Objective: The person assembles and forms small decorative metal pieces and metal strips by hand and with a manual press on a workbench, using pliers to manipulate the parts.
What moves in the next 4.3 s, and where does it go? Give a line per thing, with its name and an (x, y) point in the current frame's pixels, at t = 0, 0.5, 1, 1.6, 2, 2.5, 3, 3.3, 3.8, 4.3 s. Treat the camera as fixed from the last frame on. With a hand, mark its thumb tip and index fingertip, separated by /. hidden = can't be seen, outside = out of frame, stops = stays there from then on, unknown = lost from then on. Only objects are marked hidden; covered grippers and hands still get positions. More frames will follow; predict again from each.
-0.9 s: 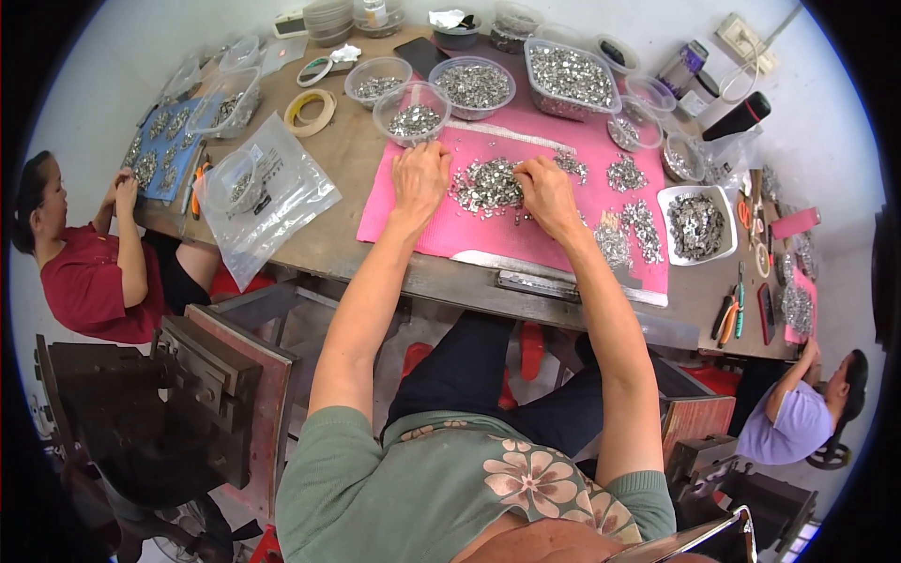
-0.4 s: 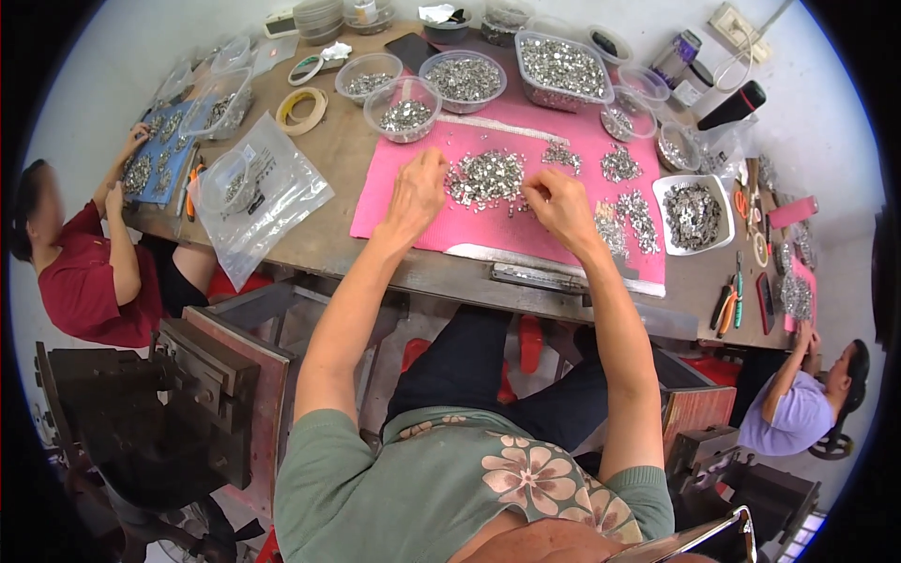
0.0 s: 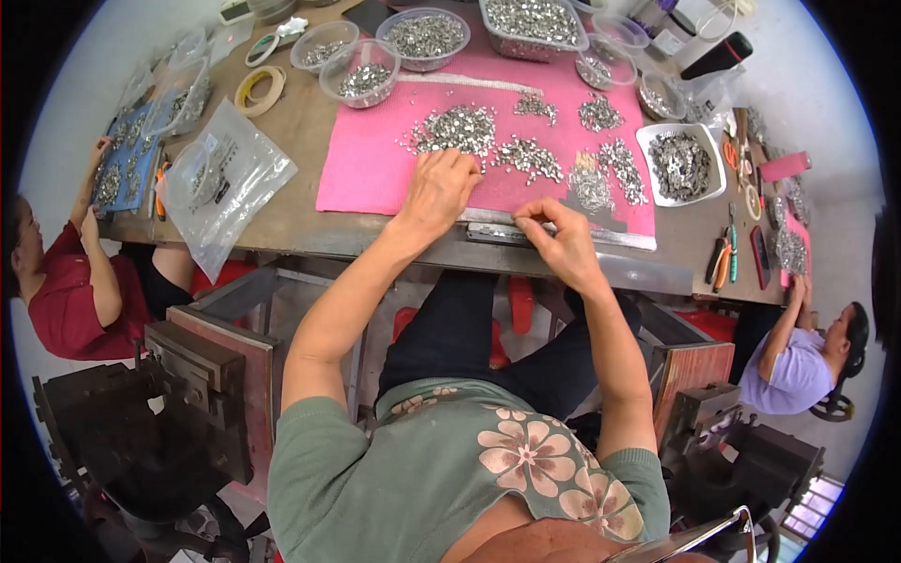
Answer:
small silver metal piece: (514, 215) (511, 233) (509, 235) hidden hidden hidden hidden hidden hidden hidden
small silver metal piece: (480, 173) (477, 183) (484, 192) (510, 231) hidden hidden hidden hidden hidden hidden
small silver metal piece: hidden hidden hidden hidden hidden hidden hidden hidden (420, 138) (464, 191)
left hand: (479, 178)/(473, 174) (473, 184)/(468, 179) (478, 196)/(478, 191) (501, 233)/(501, 228) (506, 238)/(505, 231) (452, 191)/(452, 181) (422, 144)/(419, 138) (416, 139)/(412, 137) (414, 147)/(415, 140) (459, 197)/(456, 194)
right hand: (520, 218)/(520, 212) (520, 235)/(522, 229) (518, 240)/(520, 232) (542, 218)/(539, 207) (512, 158)/(507, 151) (482, 126)/(482, 123) (481, 127)/(482, 124) (486, 127)/(487, 126) (481, 126)/(480, 126) (468, 120)/(468, 114)

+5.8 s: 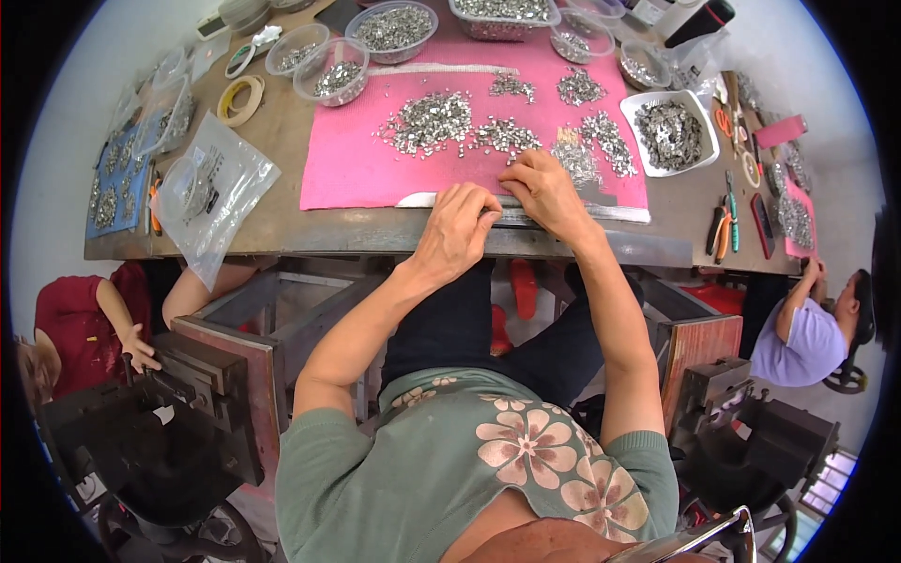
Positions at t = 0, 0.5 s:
small silver metal piece: (500, 180) (507, 211)
right hand: (507, 182)/(507, 174) (515, 212)/(519, 205)

